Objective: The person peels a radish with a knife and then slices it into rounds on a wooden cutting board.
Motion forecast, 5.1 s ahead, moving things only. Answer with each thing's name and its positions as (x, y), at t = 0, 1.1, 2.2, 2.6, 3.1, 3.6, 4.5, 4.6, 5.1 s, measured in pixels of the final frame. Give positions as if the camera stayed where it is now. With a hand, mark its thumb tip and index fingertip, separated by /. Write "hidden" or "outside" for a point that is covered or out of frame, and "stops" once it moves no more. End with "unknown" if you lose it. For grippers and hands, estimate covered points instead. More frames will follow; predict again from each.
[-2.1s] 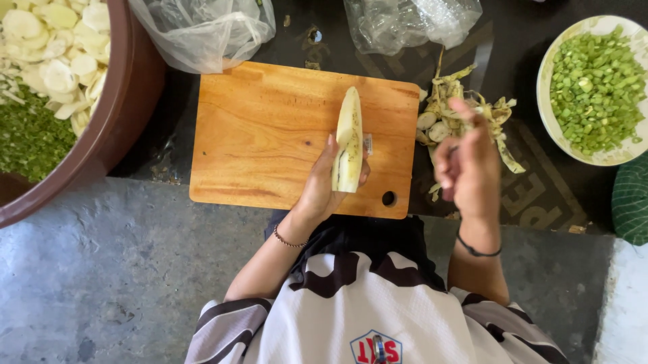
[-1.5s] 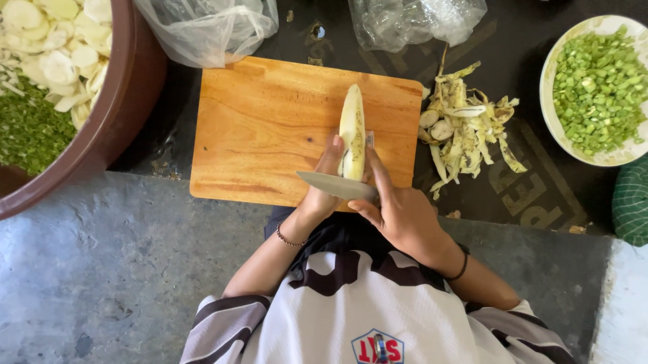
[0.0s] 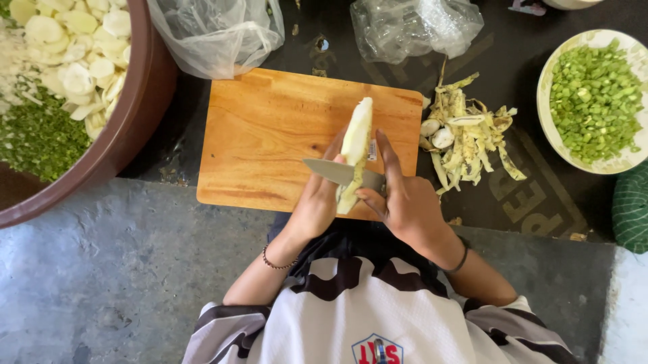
white radish: (354, 154) (367, 144) (378, 162) (373, 167) (382, 188) (320, 149) (304, 147) (299, 147) (304, 150)
kitchen knife: (358, 177) (368, 176) (370, 159) (373, 155) (397, 128) (479, 109) (368, 148) (373, 146) (427, 115)
left hand: (340, 161)/(348, 140) (349, 141)/(372, 145) (367, 168)/(366, 137) (361, 167)/(367, 142) (373, 184)/(382, 162) (306, 152)/(320, 126) (290, 149)/(290, 117) (285, 150)/(289, 116) (290, 151)/(295, 120)
right hand: (356, 194)/(387, 134) (370, 189)/(393, 131) (377, 171)/(404, 115) (375, 173)/(406, 115) (404, 148)/(401, 119) (498, 110)/(535, 91) (358, 171)/(363, 133) (364, 158)/(372, 138) (419, 131)/(435, 122)

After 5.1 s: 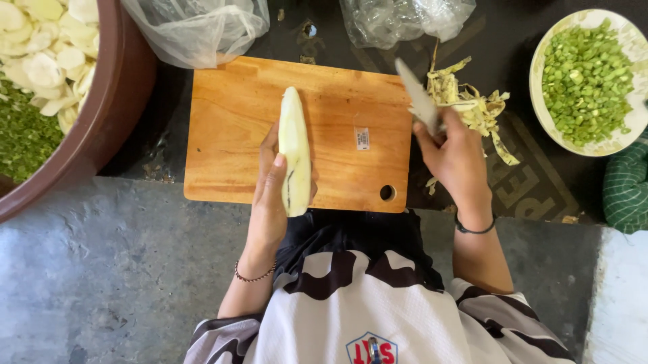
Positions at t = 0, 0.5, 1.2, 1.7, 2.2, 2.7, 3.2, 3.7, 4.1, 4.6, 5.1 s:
white radish: (295, 152) (303, 139) (280, 130) (286, 147) (291, 148) (291, 152) (291, 152) (291, 146) (292, 145) (287, 143) (284, 139)
kitchen knife: (425, 109) (442, 94) (384, 120) (356, 137) (351, 146) (336, 129) (335, 130) (342, 139) (342, 135) (321, 110) (345, 148)
left hand: (278, 155)/(284, 119) (314, 156)/(296, 126) (281, 134)/(253, 116) (332, 146)/(312, 112) (325, 142)/(312, 117) (323, 145)/(312, 120) (325, 142)/(312, 118) (326, 137)/(317, 114) (325, 133)/(315, 112) (321, 133)/(313, 111) (317, 124)/(303, 105)
right hand: (416, 126)/(433, 116) (427, 127)/(443, 112) (388, 161)/(385, 132) (364, 169)/(370, 147) (363, 178)/(362, 147) (351, 170)/(347, 139) (351, 168)/(346, 138) (355, 176)/(353, 145) (358, 170)/(353, 141) (338, 144)/(333, 118) (359, 181)/(356, 153)

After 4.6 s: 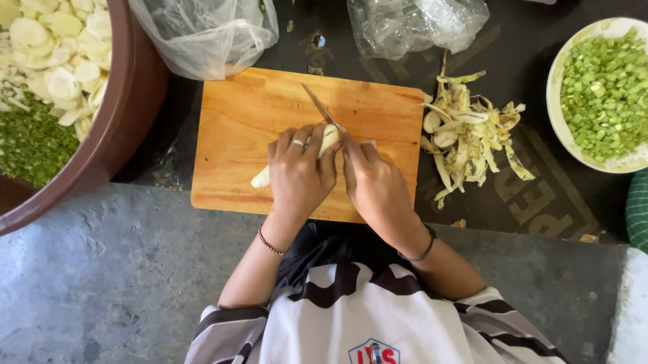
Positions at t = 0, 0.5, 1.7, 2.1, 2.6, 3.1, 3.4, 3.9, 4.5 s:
kitchen knife: (332, 123) (356, 160) (348, 144) (333, 125) (334, 132) (352, 147) (348, 145) (328, 126) (337, 141)
left hand: (332, 145)/(324, 125) (328, 137)/(314, 118) (329, 145)/(316, 121) (327, 144)/(315, 124) (329, 146)/(317, 125) (324, 139)/(310, 118) (324, 140)/(312, 119) stops
right hand: (349, 157)/(344, 131) (369, 193)/(367, 165) (356, 173)/(365, 166) (344, 152)/(348, 152) (343, 160)/(348, 157) (363, 173)/(369, 168) (360, 173)/(365, 168) (341, 153)/(345, 156) (351, 171)/(351, 167)

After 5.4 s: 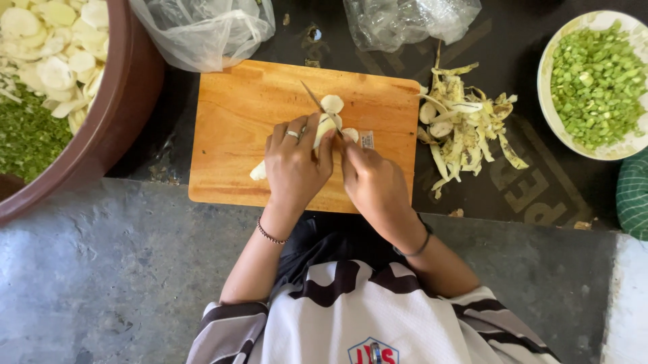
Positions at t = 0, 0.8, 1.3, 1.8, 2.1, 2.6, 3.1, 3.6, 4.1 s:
kitchen knife: (334, 126) (366, 159) (355, 146) (340, 134) (328, 117) (333, 129) (351, 158) (330, 130) (338, 138)
right hand: (347, 151)/(347, 146) (384, 186)/(388, 182) (369, 173)/(375, 170) (351, 165)/(355, 158) (339, 149)/(339, 137) (345, 157)/(345, 146) (363, 187)/(365, 176) (345, 158)/(345, 148) (351, 169)/(351, 159)

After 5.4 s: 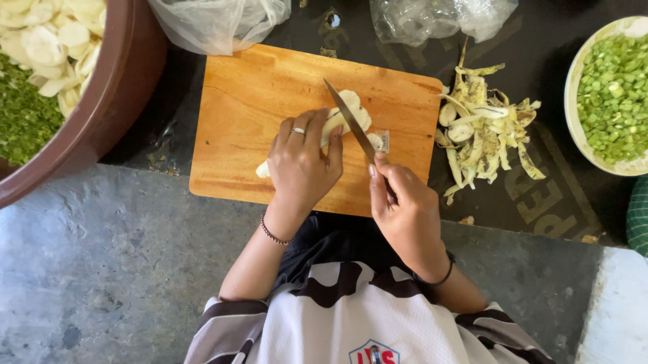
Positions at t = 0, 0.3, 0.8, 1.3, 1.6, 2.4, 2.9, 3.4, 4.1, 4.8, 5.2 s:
kitchen knife: (360, 136) (352, 127) (339, 109) (357, 142) (339, 111) (367, 147) (363, 140) (358, 131) (347, 123) (339, 113) (360, 145)
right hand: (372, 169)/(378, 164) (362, 158)/(366, 160) (349, 143)/(350, 129) (368, 173)/(369, 169) (349, 143)/(350, 132) (378, 173)/(381, 167) (374, 170)/(379, 164) (366, 162)/(371, 158) (359, 153)/(359, 147) (348, 141)/(348, 129) (370, 168)/(373, 167)

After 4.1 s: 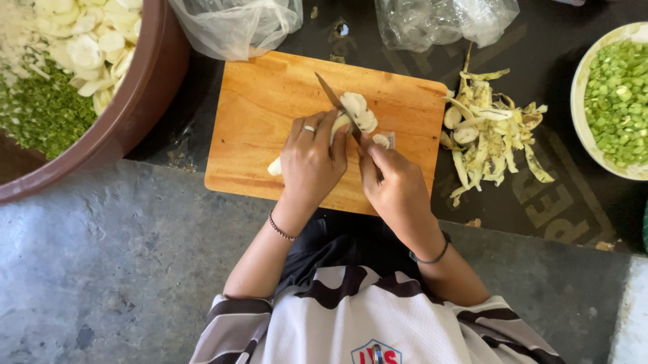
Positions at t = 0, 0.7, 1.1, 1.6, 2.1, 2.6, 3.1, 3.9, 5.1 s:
kitchen knife: (350, 122) (343, 114) (364, 145) (379, 146) (362, 134) (344, 112) (365, 143) (368, 153) (346, 120)
left hand: (340, 127)/(334, 110) (340, 130)/(335, 112) (341, 123)/(333, 108) (341, 125)/(331, 110) (340, 127)/(332, 113) (339, 130)/(332, 114) (341, 126)/(333, 113) (341, 122)/(334, 111) (335, 122)/(318, 100)
right hand: (362, 152)/(362, 146) (351, 140)/(352, 129) (373, 167)/(376, 165) (389, 172)/(394, 168) (370, 163)/(374, 160) (355, 142)/(355, 129) (374, 166)/(376, 161) (377, 180)/(379, 173) (356, 150)/(358, 135)

